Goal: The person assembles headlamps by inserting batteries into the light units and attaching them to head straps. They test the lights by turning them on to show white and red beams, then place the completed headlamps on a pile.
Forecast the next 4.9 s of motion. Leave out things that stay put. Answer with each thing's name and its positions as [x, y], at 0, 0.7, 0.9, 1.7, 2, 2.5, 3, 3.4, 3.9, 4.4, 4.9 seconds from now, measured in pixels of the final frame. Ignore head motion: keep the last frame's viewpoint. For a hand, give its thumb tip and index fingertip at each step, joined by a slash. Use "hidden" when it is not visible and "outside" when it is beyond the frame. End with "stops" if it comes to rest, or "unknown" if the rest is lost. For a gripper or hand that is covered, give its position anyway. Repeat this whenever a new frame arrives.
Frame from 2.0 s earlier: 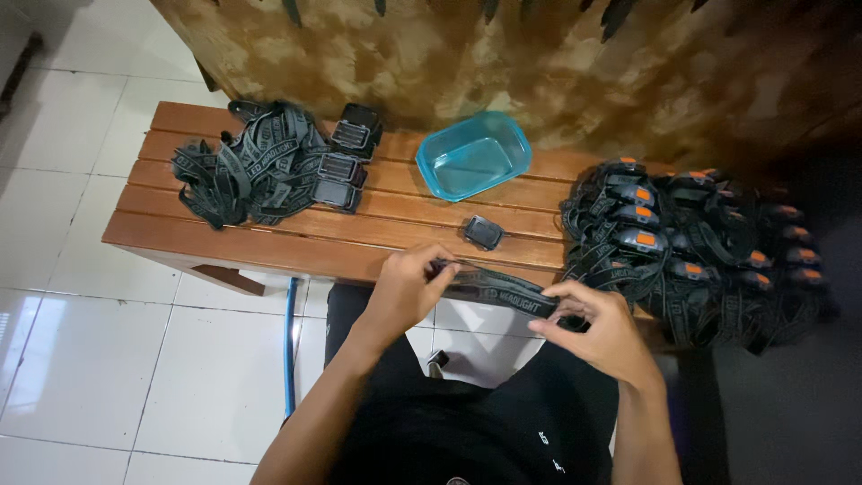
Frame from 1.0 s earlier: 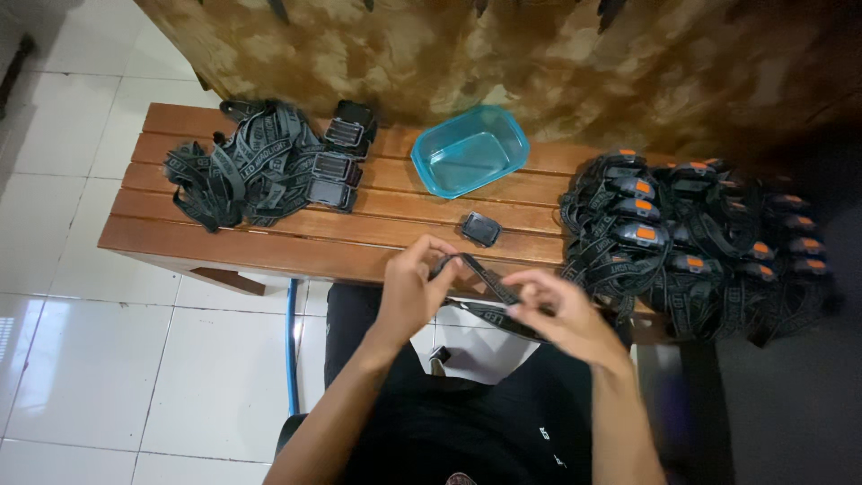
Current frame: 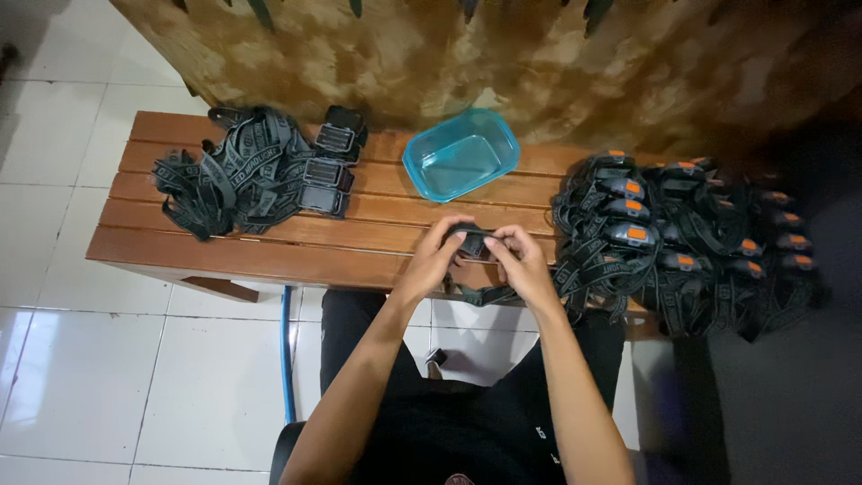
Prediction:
black headlamp unit with orange button: [473, 244] [470, 250] [464, 246] [473, 247] [472, 251] [493, 246] [495, 248] [492, 254] [497, 256] [516, 250] [516, 261]
black head strap with grey lettering: [478, 279] [473, 282] [472, 282] [476, 281] [472, 284] [474, 281] [473, 280] [474, 281] [478, 284] [471, 270] [442, 254]
left hand: [464, 230]/[472, 214] [468, 240]/[466, 227] [466, 242]/[464, 211] [460, 231]/[470, 227] [466, 241]/[466, 224] [468, 243]/[468, 238] [472, 248]/[475, 243] [469, 237]/[469, 234] [471, 247]/[470, 244] [458, 276]/[456, 255] [402, 237]/[405, 231]
right hand: [489, 240]/[489, 242] [482, 255]/[485, 266] [486, 255]/[487, 268] [496, 242]/[490, 244] [485, 248]/[478, 229] [493, 249]/[488, 227] [493, 256]/[491, 230] [490, 251]/[482, 243] [491, 256]/[485, 241] [505, 250]/[511, 226] [495, 268]/[505, 232]

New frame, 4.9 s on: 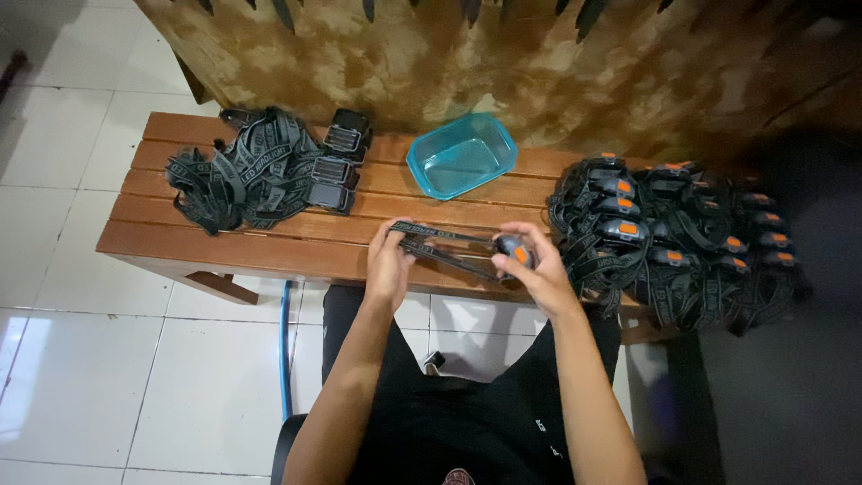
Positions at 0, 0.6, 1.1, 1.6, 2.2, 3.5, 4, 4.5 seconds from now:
black headlamp unit with orange button: [515, 251] [544, 226] [543, 241] [514, 236] [500, 238] [507, 232] [502, 246] [481, 241]
black head strap with grey lettering: [444, 247] [491, 276] [487, 267] [465, 248] [455, 244] [455, 254] [458, 239] [463, 253]
left hand: [406, 230]/[409, 225] [467, 277]/[455, 275] [456, 276]/[454, 268] [436, 250]/[434, 230] [451, 264]/[452, 253] [457, 253]/[454, 249] [429, 223]/[435, 227] [480, 269]/[469, 223]
right hand: [494, 259]/[504, 226] [534, 218]/[537, 197] [531, 236]/[541, 218] [498, 242]/[502, 213] [491, 219]/[494, 215] [459, 264]/[458, 248] [478, 253]/[479, 234] [480, 242]/[472, 224]

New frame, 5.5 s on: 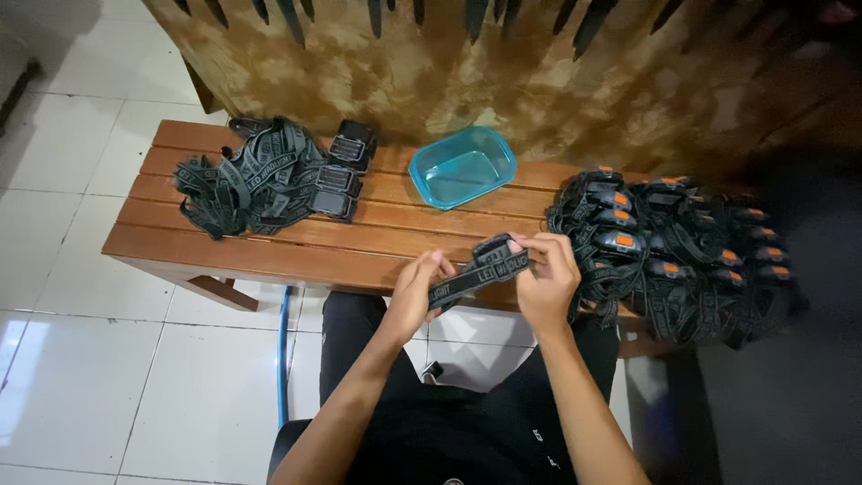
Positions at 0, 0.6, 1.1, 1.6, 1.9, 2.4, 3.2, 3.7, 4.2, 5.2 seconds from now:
black headlamp unit with orange button: [493, 249] [477, 264] [478, 244] [480, 244] [479, 243] [478, 245] [479, 244] [479, 241] [539, 267] [682, 208]
black head strap with grey lettering: [478, 276] [470, 288] [470, 274] [468, 276] [468, 276] [468, 278] [468, 279] [472, 276] [525, 299] [678, 247]
left hand: [442, 262]/[456, 273] [482, 276]/[476, 245] [478, 252]/[476, 235] [478, 253]/[477, 233] [476, 251]/[474, 231] [475, 253]/[473, 233] [475, 251]/[475, 235] [470, 247]/[470, 234] [541, 289]/[527, 272] [530, 277]/[529, 276]
right hand: [511, 243]/[514, 244] [495, 277]/[496, 243] [486, 236]/[480, 231] [482, 242]/[479, 233] [481, 241]/[479, 232] [479, 244]/[480, 234] [481, 244]/[482, 235] [480, 251]/[488, 226] [543, 283]/[546, 254] [677, 222]/[685, 199]

